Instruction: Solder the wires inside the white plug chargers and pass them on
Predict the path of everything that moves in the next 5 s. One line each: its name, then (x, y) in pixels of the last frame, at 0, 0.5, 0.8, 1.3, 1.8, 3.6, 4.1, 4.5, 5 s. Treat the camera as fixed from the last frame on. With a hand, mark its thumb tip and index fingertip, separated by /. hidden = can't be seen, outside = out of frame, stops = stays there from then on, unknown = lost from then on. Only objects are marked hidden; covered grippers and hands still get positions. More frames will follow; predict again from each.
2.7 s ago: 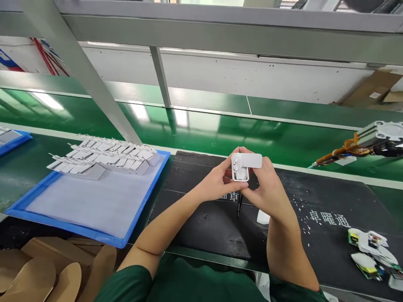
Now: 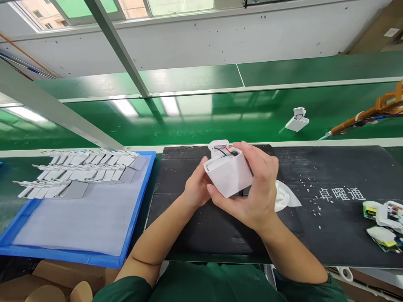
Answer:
white plug charger: (228, 171) (205, 146) (205, 144) (205, 143) (213, 152) (208, 190) (214, 196) (203, 193) (204, 188)
white plug charger: (297, 122) (297, 122) (278, 121) (246, 158) (247, 161) stops
gold pen-shaped dispensing tool: (372, 115) (372, 115) (372, 115) (372, 115) (377, 108) hidden hidden hidden hidden
left hand: (202, 150)/(233, 156) (213, 146)/(209, 141) (209, 146)/(207, 135) (207, 147)/(205, 134) (217, 170)/(213, 145) (211, 201)/(204, 185) (216, 206)/(209, 191) (206, 205)/(203, 190) (204, 195)/(206, 179)
right hand: (210, 178)/(237, 142) (254, 130)/(270, 111) (274, 113)/(281, 110) (249, 159)/(260, 152) (325, 121)/(343, 119) unknown

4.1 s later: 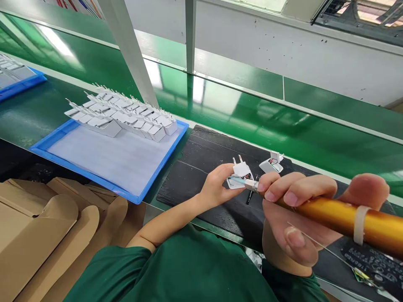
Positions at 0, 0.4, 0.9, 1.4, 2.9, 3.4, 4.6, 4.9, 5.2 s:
white plug charger: (239, 178) (221, 175) (224, 171) (222, 173) hidden hidden hidden hidden hidden
white plug charger: (271, 164) (271, 164) (271, 164) (271, 164) (271, 164) (271, 164) (240, 156) (245, 162) (243, 162)
gold pen-shaped dispensing tool: (343, 216) (347, 198) (382, 184) (396, 186) (384, 173) outside outside (402, 178) (389, 178)
left hand: (245, 184)/(244, 170) (223, 185)/(223, 172) (224, 176)/(231, 164) (224, 177)/(224, 171) (172, 131)/(160, 112) (276, 180)/(272, 144) (240, 165)/(240, 154) (243, 170)/(247, 157) (242, 168)/(247, 155)
right hand: (286, 229)/(377, 175) (316, 210)/(363, 165) (324, 193)/(355, 149) (319, 193)/(362, 151) (305, 177)/(327, 156) (331, 196)/(336, 178) (296, 178)/(344, 157) (299, 181)/(349, 146) (298, 180)/(350, 148)

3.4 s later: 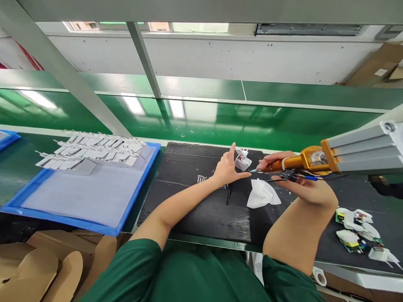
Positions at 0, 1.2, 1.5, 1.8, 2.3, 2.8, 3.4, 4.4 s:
white plug charger: (242, 161) (212, 162) (213, 166) (211, 166) (211, 165) (219, 171) (214, 165) (201, 164)
gold pen-shaped dispensing tool: hidden (219, 158) (221, 157) (221, 157) (221, 159) (218, 170) (224, 168) (234, 139)
left hand: (248, 175)/(235, 143) (214, 170)/(211, 159) (213, 174)/(214, 161) (212, 172)/(212, 159) (214, 173)/(212, 161) (221, 180)/(219, 164) (215, 172)/(214, 160) (201, 172)/(200, 164)
right hand: (269, 179)/(265, 162) (225, 172)/(245, 147) (225, 174)/(242, 138) (225, 173)/(242, 139) (224, 176)/(238, 141) (220, 186)/(231, 151) (232, 190)/(234, 146) (245, 160)/(255, 130)

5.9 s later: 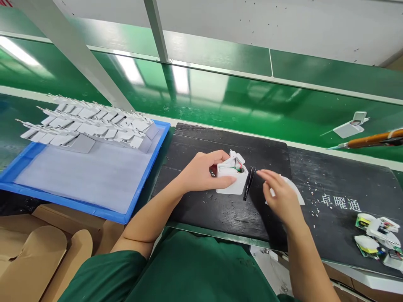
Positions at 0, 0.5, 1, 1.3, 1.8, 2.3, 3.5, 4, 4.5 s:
white plug charger: (232, 176) (227, 175) (236, 185) (237, 185) (236, 185) (236, 183) (244, 167) (244, 168) (247, 169)
black tweezers: (249, 184) (260, 187) (288, 213) (276, 207) (277, 205) (287, 206) (266, 187) (264, 190) (273, 192)
left hand: (233, 179)/(229, 169) (232, 176)/(228, 168) (237, 191)/(235, 179) (238, 194)/(235, 181) (238, 194)/(235, 182) (236, 189)/(235, 177) (237, 168)/(249, 159) (243, 171)/(248, 161) (241, 172)/(251, 163)
right hand: (264, 184)/(254, 171) (259, 184)/(255, 181) (257, 191)/(259, 190) (252, 187)/(253, 185) (252, 186)/(253, 184) (261, 188)/(264, 186) (250, 173)/(254, 163) (245, 171)/(249, 165) (248, 172)/(252, 166)

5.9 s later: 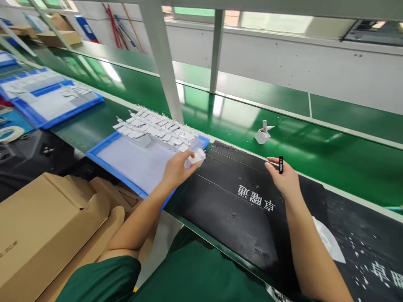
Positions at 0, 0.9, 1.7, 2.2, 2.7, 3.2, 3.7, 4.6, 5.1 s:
white plug charger: (195, 159) (142, 140) hidden hidden hidden hidden hidden hidden hidden
white plug charger: (263, 134) (244, 129) (285, 175) (278, 179) (272, 188) (278, 192) (277, 191) (277, 194) (263, 184)
black tweezers: (280, 165) (249, 132) (308, 199) (307, 223) (352, 220) (333, 213) (326, 211) (325, 207) (285, 214)
left hand: (198, 163)/(194, 159) (148, 142)/(148, 142) (289, 206)/(279, 172) (283, 195)/(276, 169) (263, 199)/(273, 181) (267, 205)/(279, 193) (268, 206)/(278, 196) (265, 207)/(280, 194) (272, 189)/(268, 180)
right hand: (265, 163)/(268, 161) (243, 128)/(245, 131) (275, 179)/(292, 173) (282, 206)/(285, 192) (347, 218)/(323, 204) (310, 205)/(319, 204) (310, 204)/(314, 203) (312, 203)/(315, 202) (274, 208)/(271, 202)

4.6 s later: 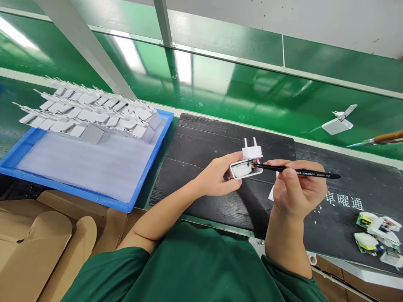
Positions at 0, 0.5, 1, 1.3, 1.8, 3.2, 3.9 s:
white plug charger: (246, 166) (231, 157) (232, 160) (236, 154) (236, 155) (241, 163) (206, 160)
gold pen-shaped dispensing tool: (385, 138) (385, 138) (385, 138) (390, 133) (370, 166) (368, 198) (369, 181)
black tweezers: (296, 172) (258, 181) (237, 189) stops
left hand: (238, 179)/(252, 162) (243, 159)/(240, 149) (243, 161)/(241, 152) (243, 165)/(243, 149) (242, 164)/(242, 149) (252, 174)/(249, 153) (212, 168)/(210, 156)
right hand: (283, 167)/(286, 165) (248, 176)/(245, 170) (382, 159)/outside (361, 139)/(388, 132) (309, 190)/(350, 129) unknown

